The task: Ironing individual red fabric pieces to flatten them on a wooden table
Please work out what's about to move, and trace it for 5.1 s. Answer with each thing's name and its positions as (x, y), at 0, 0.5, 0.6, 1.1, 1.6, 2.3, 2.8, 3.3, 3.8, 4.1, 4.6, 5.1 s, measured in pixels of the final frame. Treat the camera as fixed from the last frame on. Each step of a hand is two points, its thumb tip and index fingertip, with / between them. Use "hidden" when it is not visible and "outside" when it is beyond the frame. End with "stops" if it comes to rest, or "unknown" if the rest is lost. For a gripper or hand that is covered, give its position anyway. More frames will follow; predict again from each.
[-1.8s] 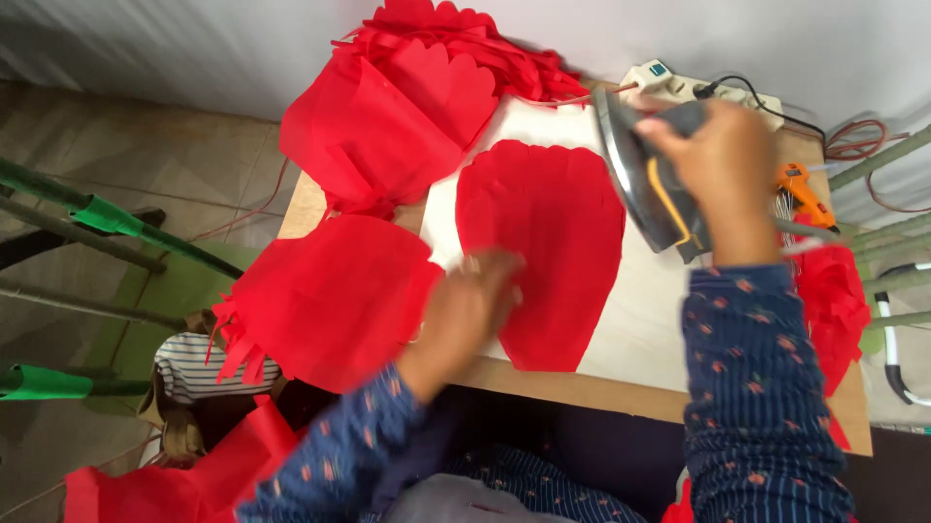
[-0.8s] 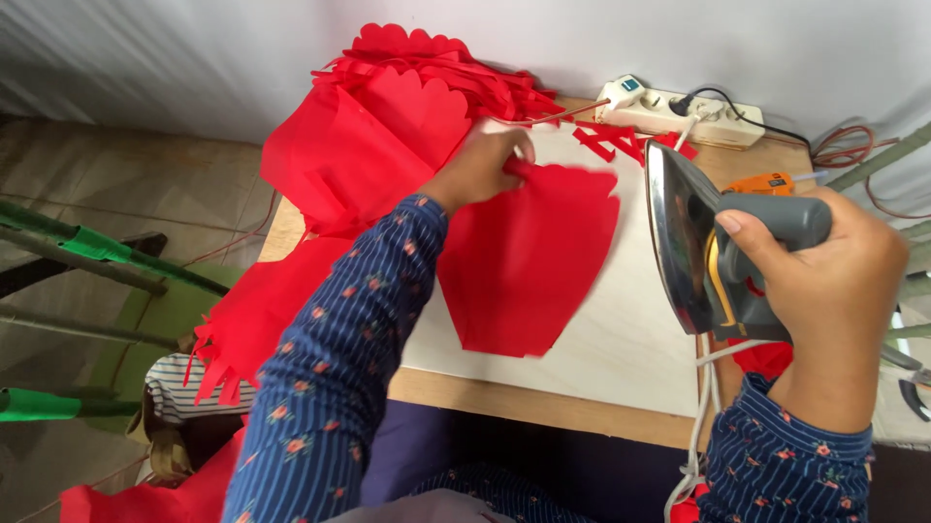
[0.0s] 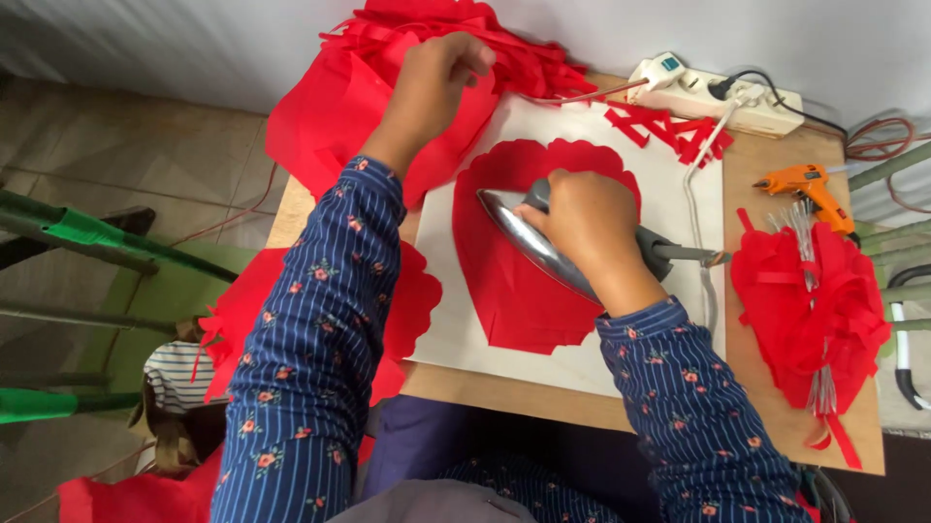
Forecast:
grey electric iron: (564, 244) (567, 259) (565, 267) (561, 286) (556, 310) (587, 281) (541, 247) (532, 245) (529, 236) (526, 255) (536, 293) (558, 209)
left hand: (451, 73)/(486, 65) (489, 171)/(511, 163) (490, 173)/(509, 163) (481, 146)/(512, 159) (391, 341)/(406, 312) (474, 403)/(486, 396) (523, 400)/(523, 361) (522, 400)/(514, 373) (522, 397)/(510, 374) (522, 397)/(508, 376) (521, 397)/(505, 383) (523, 401)/(507, 385)
right hand: (519, 209)/(564, 198) (522, 231)/(567, 218) (519, 247)/(565, 233) (517, 246)/(564, 247) (512, 275)/(556, 270) (554, 245)/(612, 230) (511, 203)/(558, 198) (505, 200)/(551, 198) (504, 185)/(549, 186) (494, 208)/(544, 208) (507, 258)/(557, 257) (534, 164)/(575, 160)

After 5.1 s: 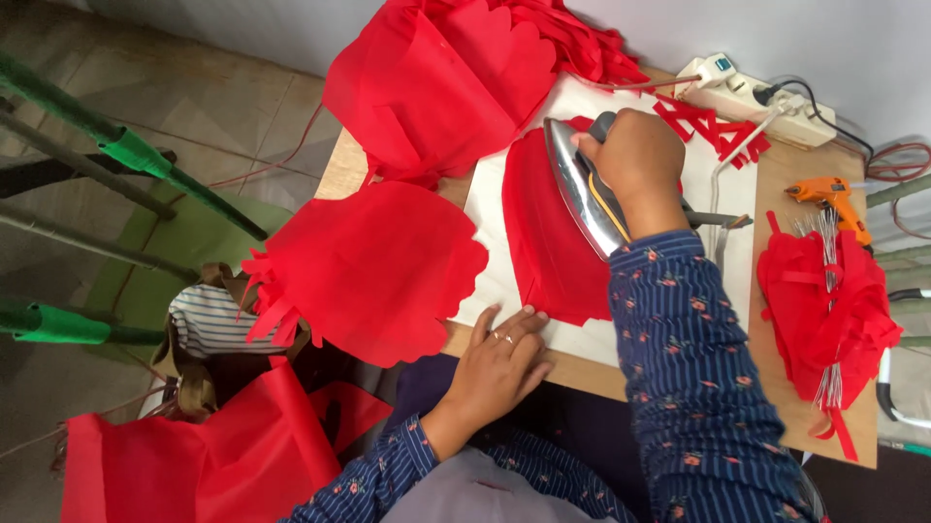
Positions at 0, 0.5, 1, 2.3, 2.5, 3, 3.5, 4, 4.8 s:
grey electric iron: (599, 186) (739, 220) (827, 287) (750, 266) (664, 200) (586, 202) (595, 221) (596, 229) (611, 240)
red scalloped fabric petal: (564, 218) (579, 212) (585, 192) (520, 191) (519, 185) (516, 181) (524, 179) (528, 186) (528, 186)
left hand: (552, 365)/(538, 349) (565, 296)/(576, 283) (597, 245)/(586, 246) (441, 143)/(434, 125) (460, 135)/(454, 108) (454, 136)/(467, 128) (463, 137)/(472, 123) (452, 132)/(471, 110) (425, 171)/(439, 161)
right hand: (582, 138)/(622, 140) (753, 170)/(785, 187) (890, 272)/(897, 295) (741, 237)/(798, 245) (636, 206)/(667, 170) (548, 219)/(571, 187) (557, 229)/(591, 210) (559, 226)/(592, 215) (565, 236)/(598, 222)

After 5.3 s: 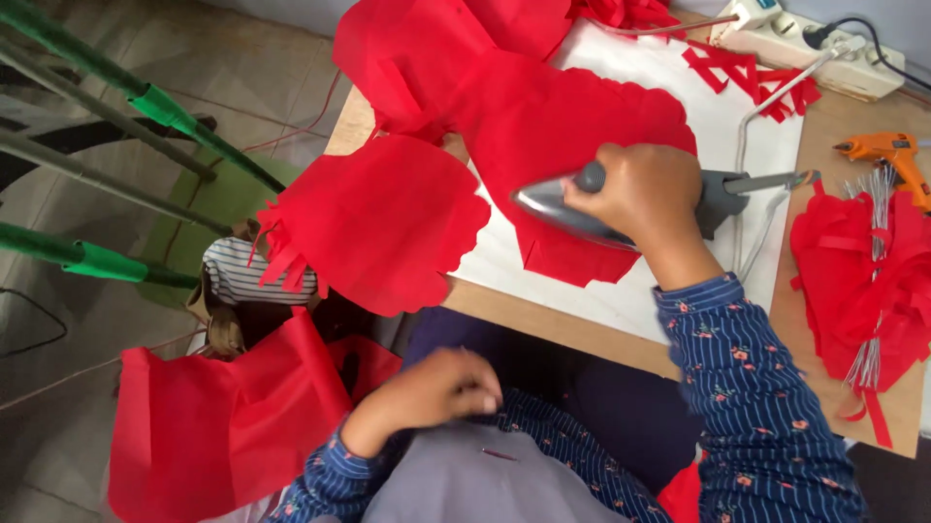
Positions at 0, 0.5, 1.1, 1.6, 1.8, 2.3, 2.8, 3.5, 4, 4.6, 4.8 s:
grey electric iron: (614, 203) (614, 213) (611, 212) (612, 222) (631, 246) (787, 233) (781, 228) (817, 235) (765, 214) (754, 216) (795, 232)
red scalloped fabric petal: (532, 138) (532, 138) (532, 138) (532, 138) (532, 138) (543, 154) (573, 153) (600, 127) (542, 155) (558, 172) (599, 87)
left hand: (498, 407)/(496, 402) (421, 302)/(426, 291) (457, 302)/(452, 284) (404, 253)/(412, 240) (428, 192)/(433, 168) (489, 88)/(464, 63) (581, 54)/(573, 38) (529, 140)/(535, 116) (472, 235)/(475, 194) (522, 195)/(524, 192) outside
right hand: (567, 187)/(614, 177) (565, 203)/(607, 192) (566, 198)/(610, 185) (566, 209)/(607, 197) (587, 257)/(624, 236) (831, 195)/(864, 239) (822, 185)/(856, 217) (860, 188)/(905, 239) (792, 161)/(843, 210) (772, 163)/(840, 221) (829, 184)/(888, 232)

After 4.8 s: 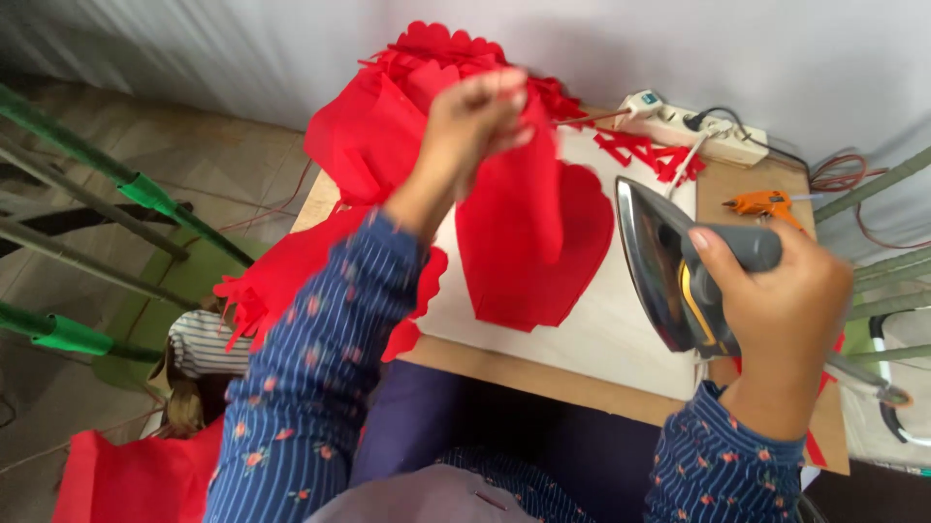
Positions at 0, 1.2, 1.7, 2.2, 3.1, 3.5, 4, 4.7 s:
grey electric iron: (684, 270) (756, 325) (730, 321) (751, 322) (595, 253) (566, 244) (562, 232) (560, 224)
red scalloped fabric petal: (521, 167) (558, 81) (591, 80) (632, 78) (533, 273) (528, 274) stops
left hand: (521, 99)/(519, 76) (537, 23)/(559, 7) unknown
right hand: (699, 232)/(748, 265) (785, 299)/(823, 329) (756, 292)/(793, 319) (774, 296)/(816, 329) (567, 219)/(613, 217) (529, 207)/(574, 207) (530, 196)/(571, 193) (528, 187)/(567, 188)

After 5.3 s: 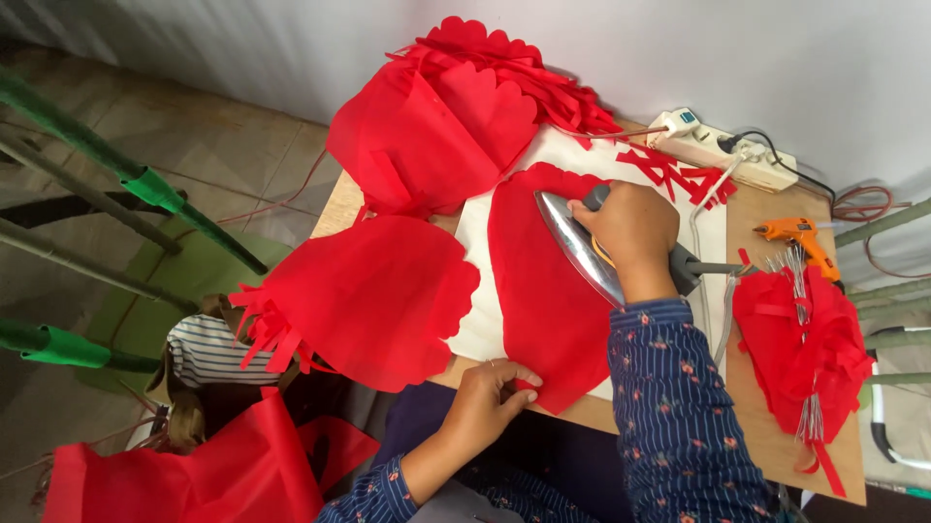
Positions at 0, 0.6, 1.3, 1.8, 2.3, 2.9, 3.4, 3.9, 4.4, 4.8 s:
grey electric iron: (602, 244) (616, 250) (722, 306) (701, 302) (703, 304) (684, 305) (612, 275) (594, 208) (584, 211) (582, 233)
red scalloped fabric petal: (556, 288) (558, 292) (441, 297) (382, 304) (433, 313) (362, 278) (369, 293) stops
left hand: (536, 393)/(538, 383) (527, 394)/(540, 366) (385, 283)/(408, 272) (349, 277)/(388, 256) (357, 242)/(416, 230) (283, 215)/(317, 206) (540, 390)/(551, 331) (553, 386)/(553, 333) stops
right hand: (569, 202)/(615, 211) (590, 205)/(634, 214) (734, 255)/(768, 273) (706, 251)/(747, 277) (709, 257)/(748, 285) (684, 258)/(728, 277) (577, 244)/(619, 237) (561, 172)/(602, 172) (558, 168)/(601, 175) (556, 186)/(596, 197)

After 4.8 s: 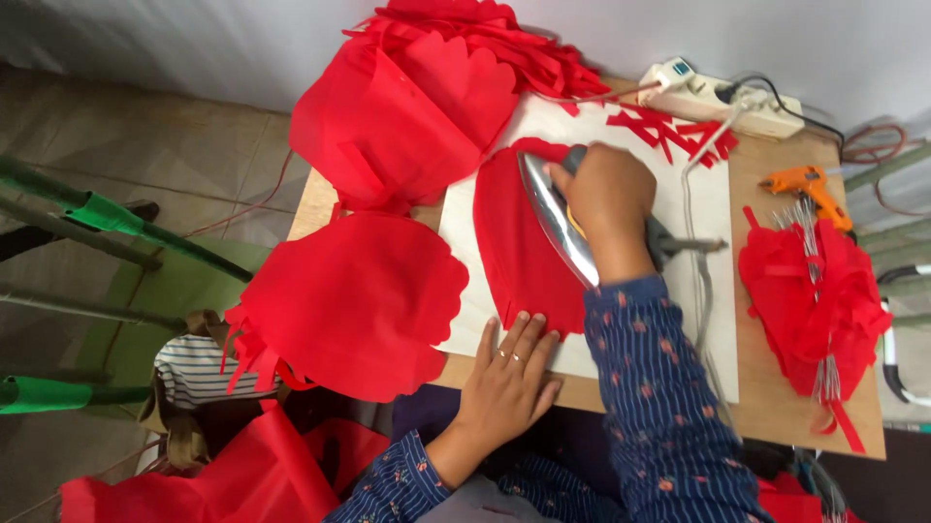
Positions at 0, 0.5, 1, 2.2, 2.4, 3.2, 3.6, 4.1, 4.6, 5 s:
grey electric iron: (579, 215) (567, 253) (560, 261) (625, 221) (623, 199) (586, 284) (594, 236) (624, 209) (770, 225) (787, 275)
red scalloped fabric petal: (538, 240) (538, 240) (538, 240) (538, 240) (538, 240) (538, 240) (538, 240) (538, 240) (575, 237) (580, 235)
left hand: (558, 380)/(554, 332) (496, 379)/(499, 376) (455, 391)/(440, 405) (546, 357)/(544, 316) (546, 355)/(544, 316) (520, 351)/(525, 336) (519, 359)/(541, 319) (553, 332)/(553, 309) (530, 308)/(565, 287) (536, 301)/(548, 291)
right hand: (547, 166)/(591, 174) (533, 210)/(583, 219) (529, 215)/(574, 218) (608, 166)/(654, 170) (618, 144)/(672, 134) (585, 230)/(627, 220) (588, 185)/(633, 161) (620, 159)/(651, 139) (814, 197)/(852, 190) (840, 271)/(873, 269)

